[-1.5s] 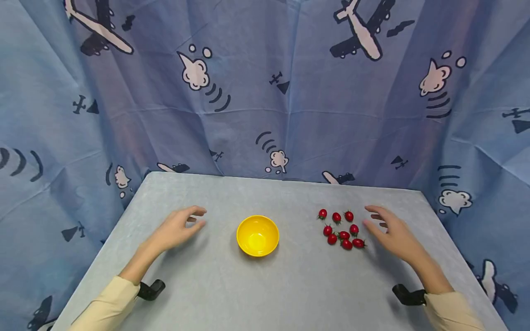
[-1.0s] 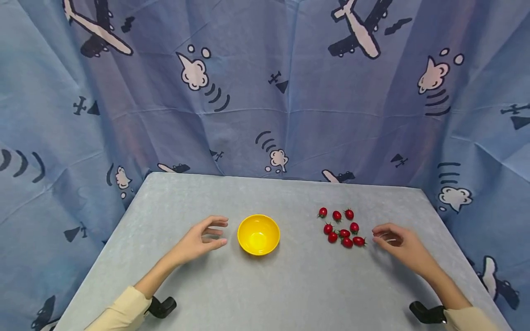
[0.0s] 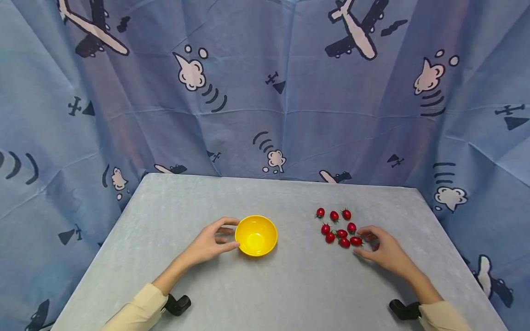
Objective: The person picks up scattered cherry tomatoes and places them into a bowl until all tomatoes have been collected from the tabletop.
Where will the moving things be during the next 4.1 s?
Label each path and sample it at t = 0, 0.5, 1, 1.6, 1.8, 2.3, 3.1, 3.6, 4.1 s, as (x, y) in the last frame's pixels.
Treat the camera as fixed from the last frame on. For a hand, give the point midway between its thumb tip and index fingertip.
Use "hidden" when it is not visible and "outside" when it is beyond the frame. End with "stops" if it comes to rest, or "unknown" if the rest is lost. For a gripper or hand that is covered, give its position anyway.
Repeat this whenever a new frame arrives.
red cherry tomato: (356, 241) (357, 238) (355, 224) (335, 220) (325, 219) (306, 218) (287, 223) (276, 224) (269, 226)
right hand: (363, 241) (364, 239) (362, 226) (342, 223) (333, 221) (315, 219) (295, 224) (285, 225) (277, 228)

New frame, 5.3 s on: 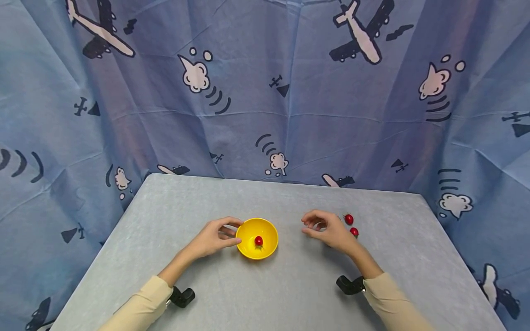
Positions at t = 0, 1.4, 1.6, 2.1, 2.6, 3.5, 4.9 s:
red cherry tomato: (354, 232) (354, 232) (354, 232) (354, 232) (354, 232) (360, 222) (331, 219)
right hand: (310, 226) (365, 234) (367, 234) (362, 232) (359, 233) (366, 222) (337, 220)

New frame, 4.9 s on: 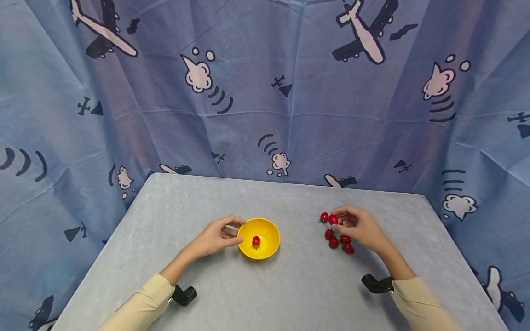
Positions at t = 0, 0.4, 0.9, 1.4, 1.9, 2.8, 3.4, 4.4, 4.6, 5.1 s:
red cherry tomato: (333, 220) (320, 224) (305, 226) (288, 227) (278, 229) (261, 243) stops
right hand: (340, 220) (327, 225) (312, 228) (297, 229) (286, 230) (299, 228) (326, 227) (360, 236) (363, 237) (367, 230)

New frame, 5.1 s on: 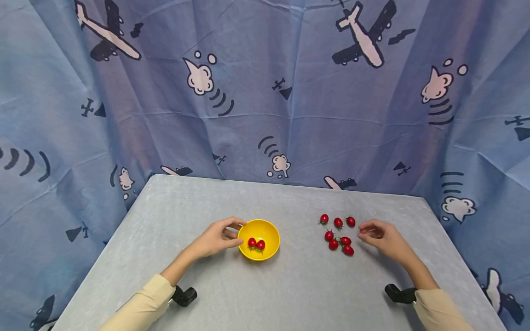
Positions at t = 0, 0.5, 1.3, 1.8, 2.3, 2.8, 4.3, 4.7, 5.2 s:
red cherry tomato: (350, 222) (350, 222) (351, 221) (355, 216) (346, 214) (331, 215) (287, 220) (281, 228) (276, 231)
right hand: (366, 232) (361, 222) (357, 221) (361, 217) (353, 215) (338, 215) (294, 222) (289, 230) (285, 232)

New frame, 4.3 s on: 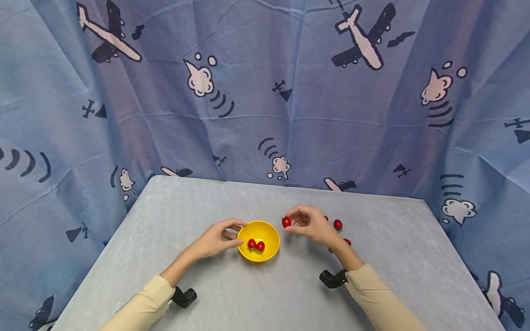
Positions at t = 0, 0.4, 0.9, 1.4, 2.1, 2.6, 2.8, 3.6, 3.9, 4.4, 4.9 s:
red cherry tomato: (287, 222) (280, 230) (276, 232) (263, 243) stops
right hand: (294, 223) (288, 231) (284, 233) (289, 233) (322, 230) (343, 231) (348, 232) (359, 241) (360, 244) (357, 249) (355, 252)

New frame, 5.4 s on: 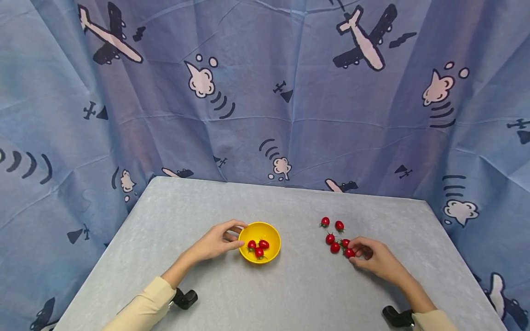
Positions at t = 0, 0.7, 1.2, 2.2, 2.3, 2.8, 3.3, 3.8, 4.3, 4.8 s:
red cherry tomato: (350, 253) (351, 249) (353, 243) (330, 231) (327, 230) (310, 228) (295, 228) (285, 230) (275, 231) (271, 247)
right hand: (355, 252) (359, 250) (360, 243) (338, 233) (335, 232) (319, 230) (304, 231) (294, 232) (285, 233) (289, 232)

